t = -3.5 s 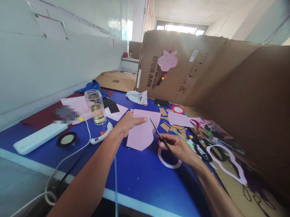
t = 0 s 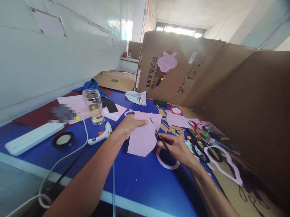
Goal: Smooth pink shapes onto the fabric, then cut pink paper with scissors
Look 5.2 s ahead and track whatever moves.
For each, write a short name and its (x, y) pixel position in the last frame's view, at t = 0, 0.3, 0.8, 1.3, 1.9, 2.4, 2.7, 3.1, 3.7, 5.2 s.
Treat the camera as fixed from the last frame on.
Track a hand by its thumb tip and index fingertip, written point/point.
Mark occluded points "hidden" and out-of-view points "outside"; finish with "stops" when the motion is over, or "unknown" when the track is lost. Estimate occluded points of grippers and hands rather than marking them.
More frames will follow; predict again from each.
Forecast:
pink paper sheet: (143, 133) (143, 133) (142, 133) (142, 133) (141, 133) (139, 135) (139, 135) (139, 136) (138, 137) (138, 139)
black-handled scissors: (159, 137) (159, 136) (159, 136) (159, 137) (160, 138) (161, 139) (162, 140) (162, 140) (163, 141) (164, 144)
left hand: (149, 123)/(147, 121) (149, 122)/(147, 121) (150, 122)/(146, 121) (150, 123)/(146, 121) (149, 125)/(146, 124) (150, 126)/(146, 125) (150, 128)/(147, 125) (150, 128)/(148, 127) (150, 130)/(145, 125) (149, 134)/(143, 131)
right hand: (156, 143)/(152, 137) (156, 143)/(152, 137) (156, 143)/(153, 138) (156, 143)/(152, 138) (158, 145)/(154, 140) (160, 147)/(157, 145) (161, 149)/(157, 145) (159, 149)/(155, 143) (161, 150)/(157, 146) (164, 153)/(158, 147)

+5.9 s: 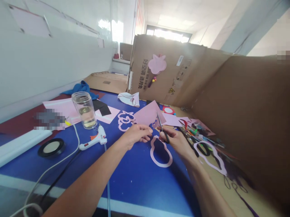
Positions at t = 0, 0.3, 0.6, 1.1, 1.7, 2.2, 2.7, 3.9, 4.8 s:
pink paper sheet: (148, 115) (143, 112) (141, 109) (142, 111) (136, 113) (136, 113) (136, 113) (133, 115) (132, 112)
black-handled scissors: (162, 128) (159, 127) (157, 128) (155, 130) (153, 133) (153, 132) (153, 131) (152, 134) (152, 135)
left hand: (153, 131)/(153, 133) (158, 129)/(156, 128) (151, 121)/(150, 122) (145, 117)/(143, 120) (146, 118)/(141, 119) (147, 118)/(142, 119) (147, 118)/(141, 118) (146, 118)/(142, 119) (146, 119)/(143, 122)
right hand: (158, 134)/(155, 129) (156, 134)/(151, 131) (156, 133)/(150, 130) (153, 135)/(147, 131) (150, 138)/(145, 133) (151, 136)/(145, 134) (152, 136)/(146, 134) (148, 138)/(143, 135) (149, 142)/(146, 138)

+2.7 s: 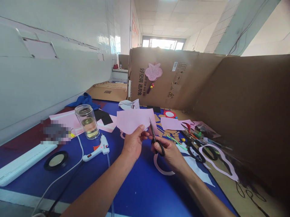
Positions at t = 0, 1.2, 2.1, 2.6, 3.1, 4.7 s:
right hand: (153, 143)/(147, 142) (150, 146)/(145, 143) (151, 149)/(149, 146) (152, 151)/(149, 146) unknown

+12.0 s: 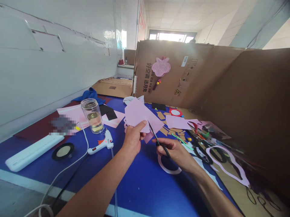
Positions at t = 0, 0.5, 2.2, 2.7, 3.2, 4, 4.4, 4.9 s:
right hand: (155, 148)/(150, 144) (156, 147)/(149, 143) (155, 148)/(151, 145) (155, 148)/(151, 144) (156, 148)/(152, 144) (156, 148)/(153, 144) (156, 148)/(153, 146) (156, 149)/(157, 149)

